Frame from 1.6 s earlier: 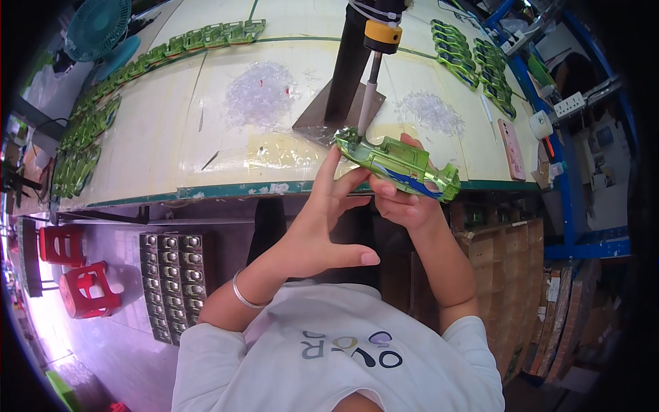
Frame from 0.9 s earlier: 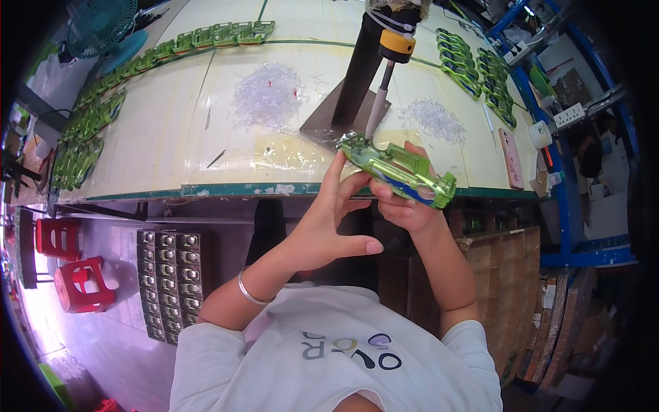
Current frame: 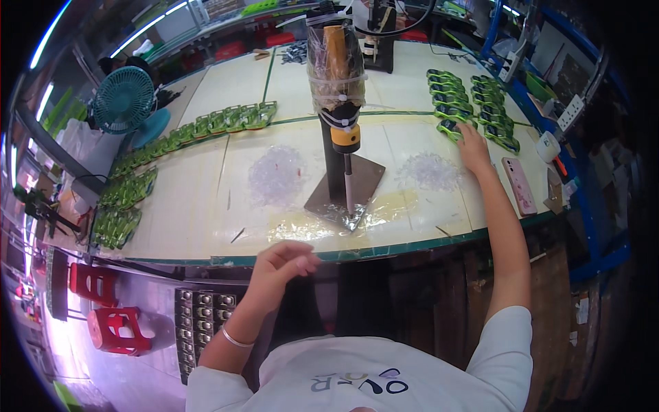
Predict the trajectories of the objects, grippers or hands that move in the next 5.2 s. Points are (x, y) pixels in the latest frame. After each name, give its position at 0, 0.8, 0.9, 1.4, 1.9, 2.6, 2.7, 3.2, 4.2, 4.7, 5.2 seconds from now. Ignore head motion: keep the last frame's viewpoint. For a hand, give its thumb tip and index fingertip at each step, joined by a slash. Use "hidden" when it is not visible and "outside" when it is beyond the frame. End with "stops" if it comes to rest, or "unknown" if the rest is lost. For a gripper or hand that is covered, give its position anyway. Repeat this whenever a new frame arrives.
green toy car shell: (265, 114) (246, 144) (246, 194) (368, 292) (397, 295) (399, 298) (399, 298) (397, 299) (378, 321) (368, 324) (360, 317)
left hand: (304, 258)/(309, 247) (256, 177)/(247, 175) (266, 238)/(255, 234) (290, 212)/(295, 205) (273, 203)/(272, 197) (375, 316)/(381, 298) (374, 315)/(381, 298) (375, 314)/(378, 296) (350, 297)/(365, 300) (344, 303)/(358, 306) (346, 302)/(362, 303)
right hand: (460, 142)/(459, 125) (383, 285)/(376, 262) (344, 288)/(329, 266) (365, 287)/(352, 276) (396, 296)/(379, 277) (389, 315)/(401, 274) (389, 315)/(401, 275) (388, 317)/(399, 277) (410, 260)/(416, 239) (428, 203)/(429, 202) (406, 245)/(406, 244)

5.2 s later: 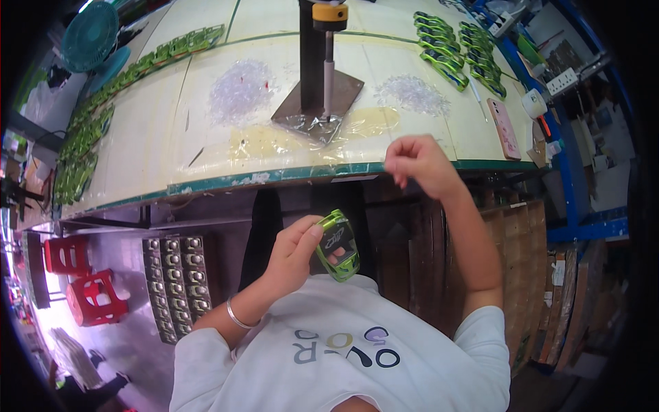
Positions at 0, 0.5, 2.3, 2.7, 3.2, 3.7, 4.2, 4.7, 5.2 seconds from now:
green toy car shell: (337, 245) (338, 246) (346, 169) (347, 160) (346, 155) (350, 153) (352, 145) (354, 139) (354, 144)
left hand: (319, 227)/(337, 229) (325, 231)/(342, 231) (346, 197)/(329, 136) (344, 182)/(327, 124) (338, 157)/(334, 123) (351, 163)/(326, 124) (357, 221)/(310, 132) (357, 229)/(308, 128) (356, 228)/(309, 137)
right hand: (387, 165)/(387, 165) (359, 225)/(360, 222) (372, 139)/(327, 139) (378, 127)/(322, 128) (389, 122)/(331, 123) (388, 121)/(338, 129) (377, 113)/(336, 133) (377, 110)/(331, 125) (374, 115)/(333, 135)

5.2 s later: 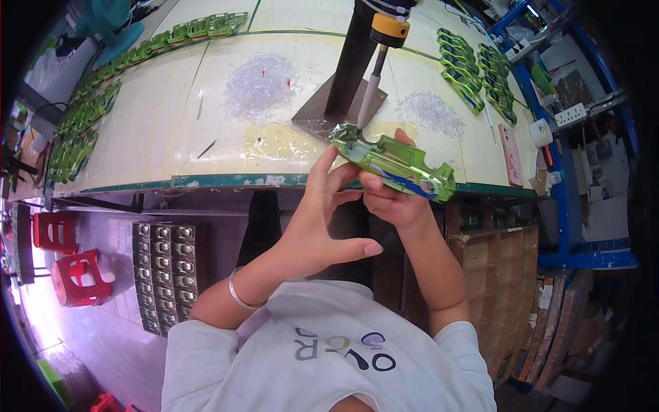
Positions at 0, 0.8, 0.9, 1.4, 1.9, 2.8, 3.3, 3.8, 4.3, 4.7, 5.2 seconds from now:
green toy car shell: (393, 165) (465, 96) (461, 91) (464, 54) (464, 54) hidden hidden hidden hidden hidden hidden
green toy car shell: hidden hidden hidden hidden hidden (86, 153) (159, 114) (177, 105) stops
green toy car shell: hidden hidden hidden hidden hidden (78, 155) (140, 118) (153, 117) stops
green toy car shell: hidden hidden hidden hidden hidden hidden hidden hidden (74, 158) (98, 165) (131, 136)
green toy car shell: hidden hidden hidden hidden hidden hidden hidden hidden (65, 157) (85, 161) (115, 145)
green toy car shell: hidden hidden hidden hidden hidden hidden hidden hidden (58, 153) (71, 160) (102, 132)
green toy car shell: hidden hidden hidden hidden hidden hidden hidden hidden (54, 165) (69, 176) (89, 152)
left hand: (376, 244)/(334, 145) (232, 143)/(228, 137) (233, 145)/(229, 141) (231, 147)/(229, 147) (244, 142)/(240, 142) (81, 155)/(75, 151) (149, 124)/(147, 120) (68, 148)/(57, 146) (72, 162)/(65, 166) (91, 174)/(83, 174) (118, 144)/(113, 143)
right hand: (399, 132)/(360, 148) (459, 107)/(457, 91) (457, 99)/(455, 85) (452, 68)/(448, 55) (449, 232)/(456, 225) (397, 243)/(392, 238) (352, 260)/(349, 258) (369, 260)/(365, 258) (378, 265)/(375, 262) (372, 261)/(368, 258) (372, 261)/(368, 259)

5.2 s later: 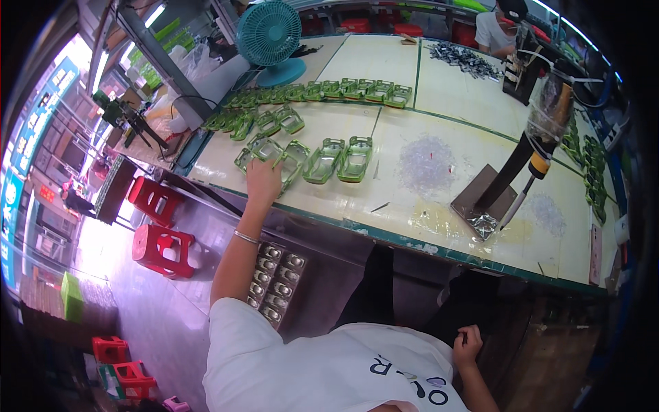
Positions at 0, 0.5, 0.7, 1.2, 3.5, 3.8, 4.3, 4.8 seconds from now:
green toy car shell: (292, 163) (316, 165) stops
green toy car shell: (276, 165) (315, 201) (421, 301) (483, 312) (484, 311) (478, 304) (465, 315) (442, 324)
left hand: (280, 165)/(273, 162) (312, 197)/(321, 204) (415, 290)/(419, 298) (384, 167)/(378, 165) (468, 321)/(486, 306) (464, 323)/(481, 293) (452, 294)/(462, 295) (434, 297)/(442, 305)
right hand: (464, 334)/(461, 332) (430, 331)/(434, 315) (425, 322)/(423, 285) (488, 317)/(477, 288) (468, 328)/(492, 299) (461, 325)/(484, 297) (466, 314)/(481, 292) (520, 212)/(520, 211)

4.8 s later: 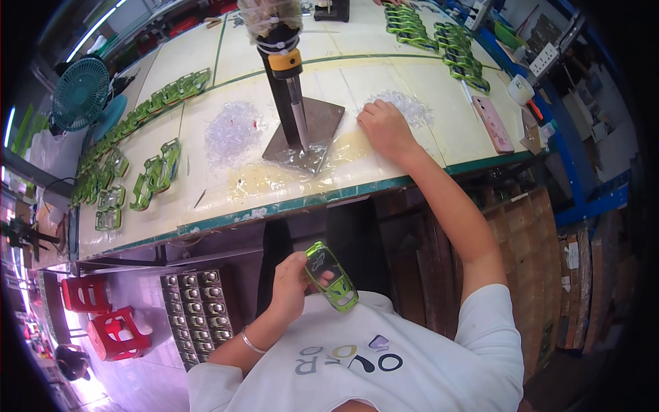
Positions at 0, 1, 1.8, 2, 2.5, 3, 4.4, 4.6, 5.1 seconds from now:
green toy car shell: (331, 276) (342, 251) (359, 249) (360, 249) (359, 252) (357, 234) (342, 190) (341, 187) (344, 178)
left hand: (303, 254)/(319, 258) (323, 230)/(339, 232) (351, 243)/(357, 241) (356, 243)/(358, 240) (350, 239)/(359, 237) (341, 238)/(353, 222) (321, 205)/(315, 156) (314, 196)/(313, 156) (309, 171)/(318, 155)
right hand: (365, 123)/(364, 122) (387, 209)/(377, 205) (379, 230)/(371, 225) (379, 230)/(373, 223) (372, 240)/(369, 221) (350, 264)/(347, 233) (360, 149)/(310, 160) (362, 146)/(309, 160) (365, 142)/(314, 153)

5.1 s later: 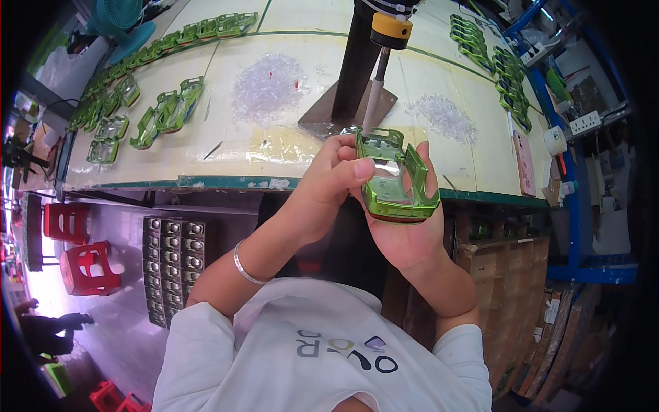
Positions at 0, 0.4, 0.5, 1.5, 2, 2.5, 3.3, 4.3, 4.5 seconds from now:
green toy car shell: (189, 99) (189, 99) (189, 99) (189, 99) (189, 99) (189, 99) (189, 99) (308, 226) (310, 232)
green toy car shell: (395, 176) (399, 181) (399, 182) (395, 168) (393, 162) (391, 187) (472, 79) (494, 79) (494, 79)
left hand: (371, 160)/(367, 140) (384, 185)/(360, 141) (384, 191)/(359, 140) (375, 267)/(340, 148) (377, 275)/(343, 143) (360, 260)/(339, 165) (259, 202)/(260, 180) (284, 218)/(298, 220) (259, 187)/(277, 187)
right hand: (427, 146)/(372, 139) (431, 153)/(371, 156) (429, 153)/(371, 156) (414, 141)/(385, 151) (413, 137)/(382, 148) (409, 159)/(370, 172) (468, 92)/(472, 76) (304, 245)/(303, 194) (305, 246)/(299, 200)

